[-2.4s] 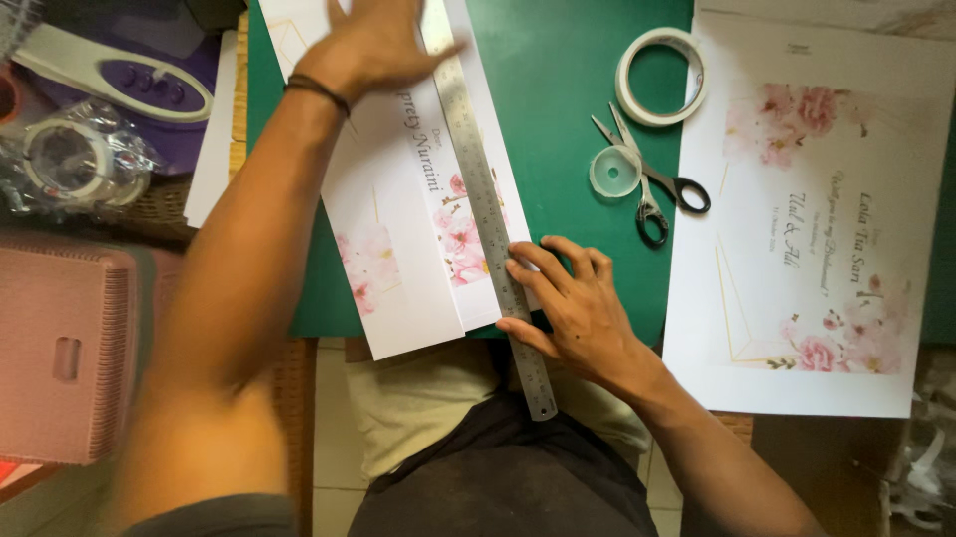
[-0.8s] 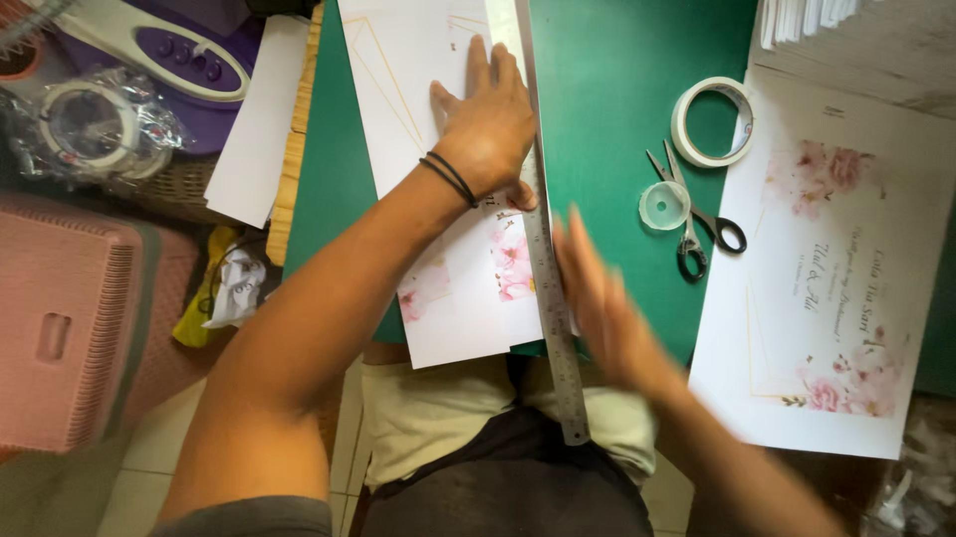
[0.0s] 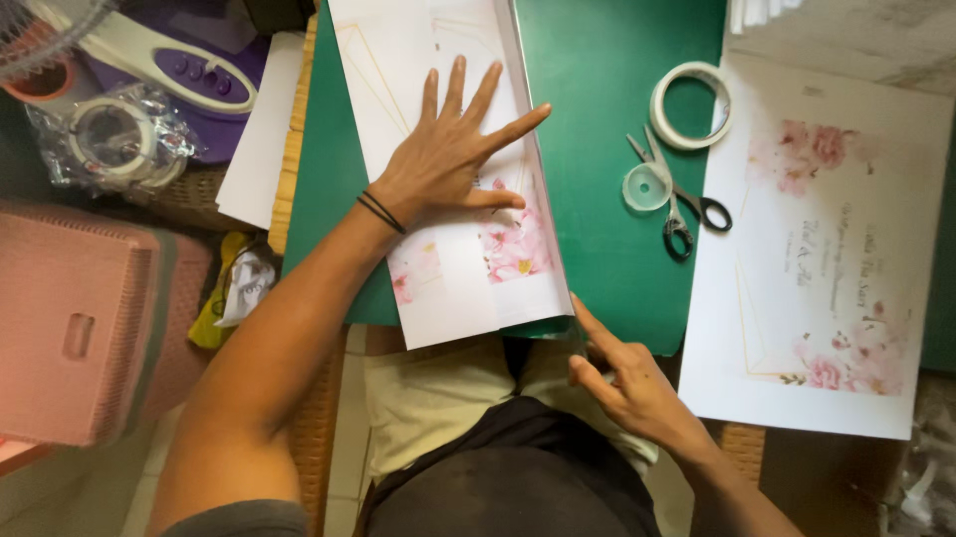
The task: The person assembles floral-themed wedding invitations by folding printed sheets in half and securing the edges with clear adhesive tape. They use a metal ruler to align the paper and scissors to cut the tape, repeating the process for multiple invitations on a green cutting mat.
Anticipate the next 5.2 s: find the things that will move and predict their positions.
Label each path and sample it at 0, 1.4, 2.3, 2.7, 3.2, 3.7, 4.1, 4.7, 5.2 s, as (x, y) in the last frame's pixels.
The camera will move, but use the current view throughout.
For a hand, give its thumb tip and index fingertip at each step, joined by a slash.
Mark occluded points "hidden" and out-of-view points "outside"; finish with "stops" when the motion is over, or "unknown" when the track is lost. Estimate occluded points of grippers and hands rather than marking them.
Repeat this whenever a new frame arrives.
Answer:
folded floral invitation: (445, 179) (437, 158) (430, 169) (589, 214) (918, 306) outside hidden hidden hidden
metal ruler: (538, 186) (519, 213) (555, 167) (608, 231) stops
floral invitation sheets (Lola Tia Sari): (819, 251) (819, 251) (819, 251) (819, 251) (819, 251) (819, 251) (814, 276) stops
left hand: (526, 213)/(539, 113) (522, 246)/(488, 106) (484, 357)/(476, 245) (566, 377)/(574, 308) (557, 270)/(565, 211) (544, 262)/(549, 211) (543, 255)/(548, 211) stops
right hand: (579, 360)/(582, 294) (502, 37)/(519, 43) (536, 391)/(545, 371) (619, 386)/(600, 423) (829, 448)/(784, 453) (707, 433)/(671, 399) (708, 435)/(676, 396) (702, 433)/(681, 394) (700, 432)/(681, 394)

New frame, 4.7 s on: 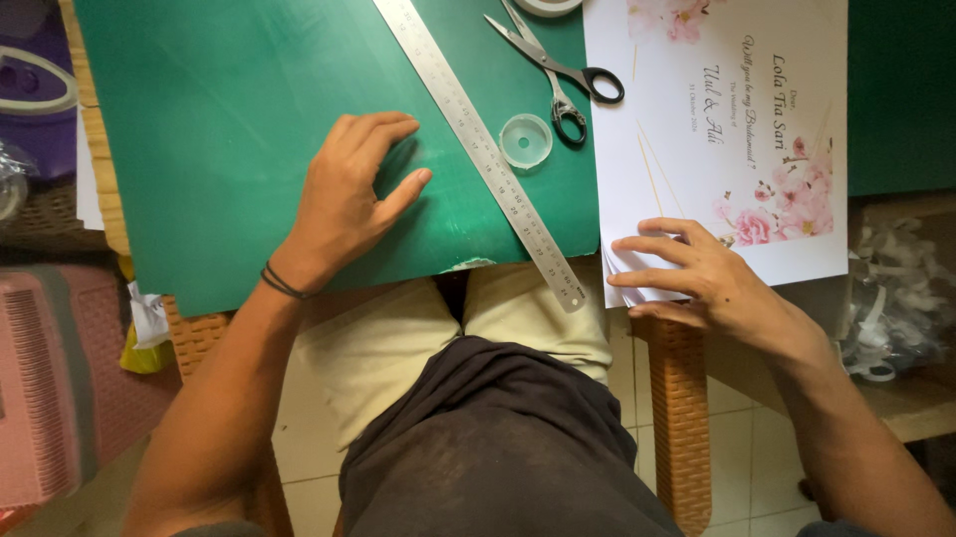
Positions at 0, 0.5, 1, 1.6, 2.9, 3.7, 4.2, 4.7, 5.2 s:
white tape roll: (547, 4) (547, 4) (547, 4) (547, 4) (490, 246) (491, 314) (497, 313) (495, 315) (487, 312)
floral invitation sheets (Lola Tia Sari): (720, 119) (718, 118) (719, 124) (501, 154) (248, 235) (250, 241) stops
left hand: (424, 176)/(411, 127) (422, 176)/(409, 129) (420, 180)/(408, 133) (252, 240)/(274, 221) (1, 243)/outside outside outside/(250, 3) outside outside/(233, 7)
right hand: (639, 313)/(610, 282) (639, 313)/(612, 282) (679, 282)/(692, 238) (427, 254)/(381, 250) (499, 303)/(489, 283) (493, 309)/(488, 284) (495, 303)/(482, 288) stops

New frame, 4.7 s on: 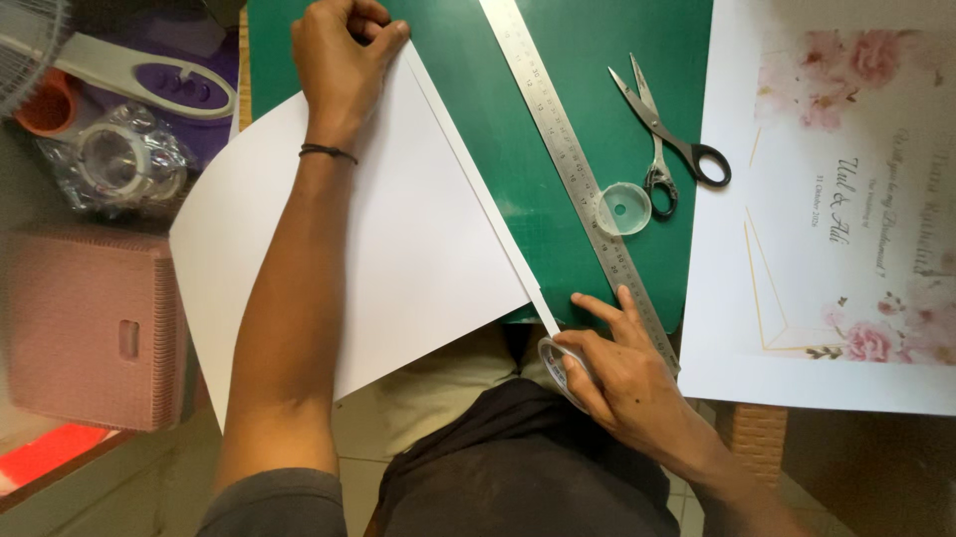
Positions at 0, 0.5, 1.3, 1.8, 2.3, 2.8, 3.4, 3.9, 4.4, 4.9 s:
white tape roll: (566, 371) (556, 363) (579, 363) (572, 386) (511, 359) (508, 347) (508, 329) (510, 319) (496, 348) (568, 315)
black-handled scissors: (662, 136) (662, 136) (662, 136) (662, 136) (662, 136) (670, 142) (655, 168) (610, 275) (650, 165) (650, 154)
small clear plastic cap: (623, 209) (623, 209) (623, 209) (623, 209) (636, 213) (691, 88) stops
floral invitation sheets (Lola Tia Sari): (358, 239) (360, 237) (364, 233) (357, 244) (338, 251) (337, 251) (336, 248) (334, 252) (329, 251) (336, 261)
left hand: (401, 26)/(386, 25) (401, 20)/(383, 33) (445, 117)/(443, 90) (556, 349)/(558, 292) (541, 293)/(539, 274) (539, 282)/(523, 282) (536, 266)/(530, 291) (540, 260)/(528, 269) (532, 275)/(531, 260) (543, 319)/(542, 261)
right hand: (565, 361)/(556, 340) (562, 362)/(552, 342) (560, 351)/(555, 321) (572, 353)/(571, 324) (632, 237)/(651, 222) (679, 177)/(706, 149) (688, 219)/(683, 158) (678, 264)/(628, 237) (680, 224)/(694, 183) (575, 333)/(567, 306)

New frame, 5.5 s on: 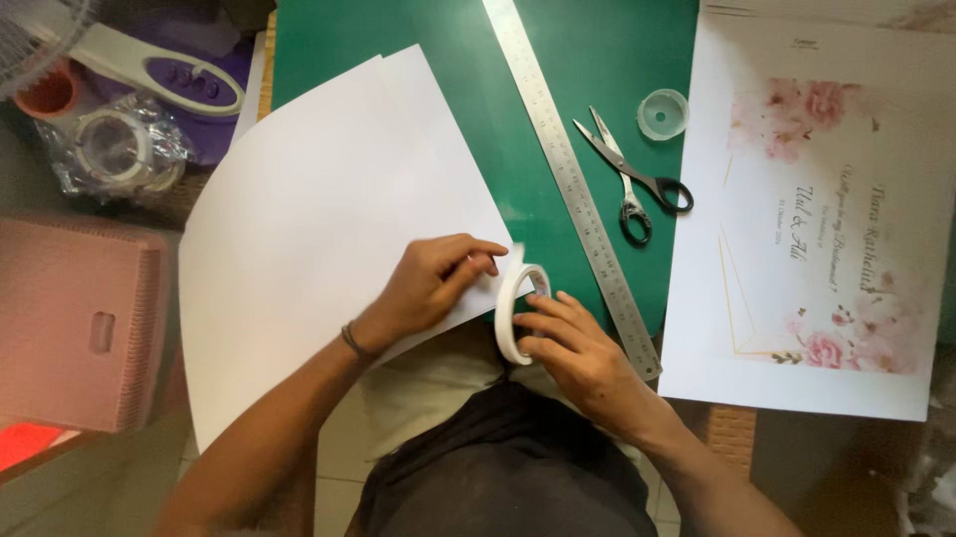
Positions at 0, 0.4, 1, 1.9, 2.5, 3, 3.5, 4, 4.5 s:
white tape roll: (523, 313) (546, 338) (553, 332) (553, 334) (561, 333) (535, 319) (534, 259) (529, 286) (531, 335)
black-handled scissors: (627, 173) (627, 173) (627, 173) (627, 173) (627, 173) (627, 173) (613, 198) (565, 272) (607, 175)
floral invitation sheets (Lola Tia Sari): (351, 239) (351, 239) (362, 232) (363, 228) (359, 239) (345, 250) (337, 240) (328, 246) (324, 243)
left hand: (490, 265)/(503, 255) (403, 67)/(405, 74) (404, 49)/(401, 51) (408, 27)/(389, 54) (526, 325)/(539, 280) (524, 293)/(525, 280) (516, 255)/(508, 284) (522, 257)/(512, 260) (523, 299)/(512, 287)
right hand: (537, 356)/(524, 343) (537, 359)/(545, 320) (549, 337)/(539, 319) (545, 333)/(535, 310) (554, 343)/(547, 315) (642, 240)/(659, 206) (638, 253)/(628, 192) (632, 262)/(591, 242) (637, 222)/(653, 181)

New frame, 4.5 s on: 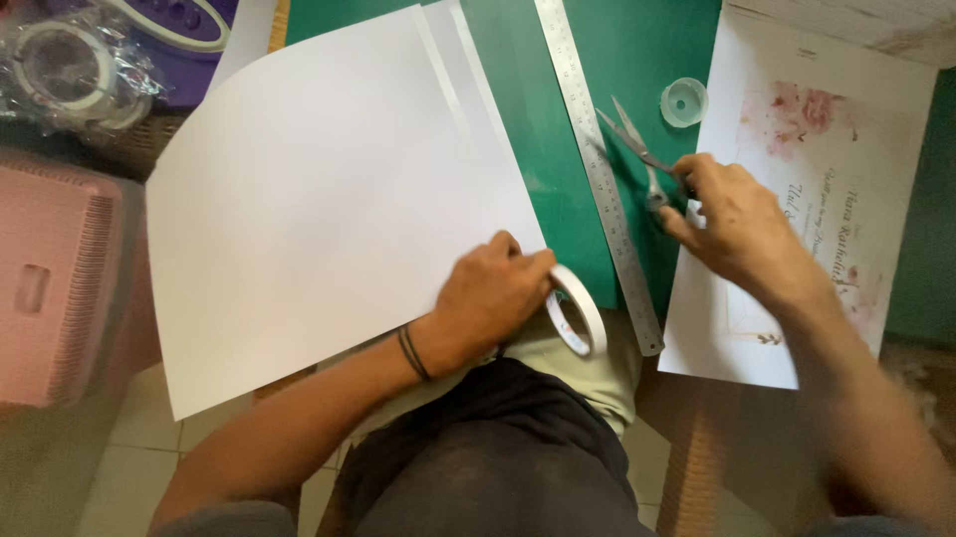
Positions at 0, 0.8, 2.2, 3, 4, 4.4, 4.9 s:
white tape roll: (574, 310) (682, 47) outside stops
black-handled scissors: (648, 160) (670, 147) stops
floral invitation sheets (Lola Tia Sari): (341, 206) (351, 214) (353, 116) (477, 168) (574, 386) (579, 414) (592, 428)
left hand: (551, 278)/(539, 266) (534, 299)/(508, 193) (194, 260)/(223, 259) (196, 273)/(199, 226) (251, 307)/(113, 254) (285, 325)/(216, 285) (174, 329)/(261, 298)
right hand: (662, 211)/(679, 173) (636, 106)/(632, 82) (457, 279)/(421, 291) (597, 173)/(598, 136) outside outside outside

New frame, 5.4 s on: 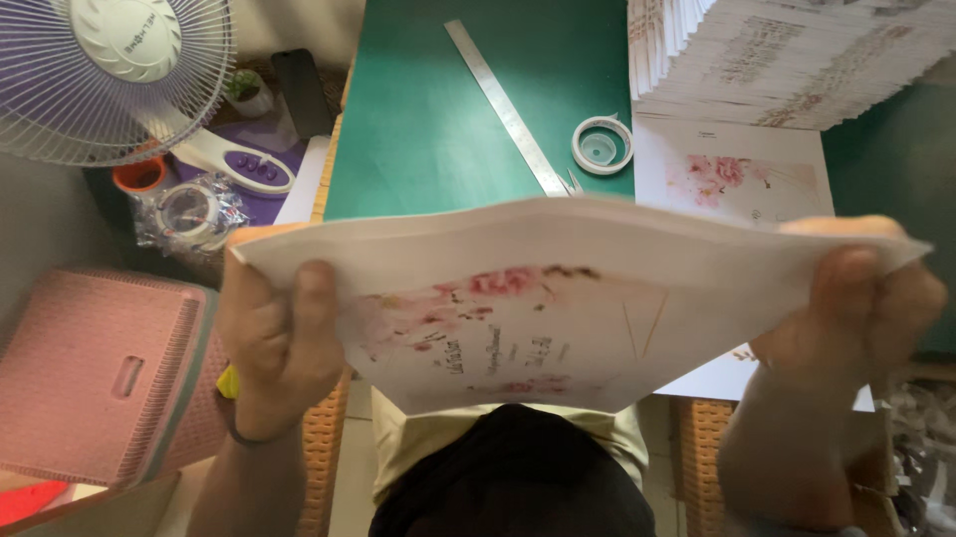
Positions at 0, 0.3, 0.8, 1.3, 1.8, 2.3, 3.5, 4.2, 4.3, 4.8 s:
floral invitation sheets (Lola Tia Sari): (515, 316) (465, 286) stops
left hand: (303, 243)/(301, 223) (316, 129)/(319, 135) (354, 159)/(350, 160) (388, 173)/(376, 151) (402, 192)/(396, 167) (385, 202)/(355, 176) (393, 212)/(348, 177) stops
right hand: (848, 258)/(791, 259) (584, 105)/(582, 113) (505, 119)/(506, 114) (424, 167)/(410, 157) (433, 180)/(435, 168) (511, 165)/(525, 168) (344, 152)/(346, 154) (349, 153)/(354, 156) (350, 152)/(356, 153) (356, 159)/(362, 157)

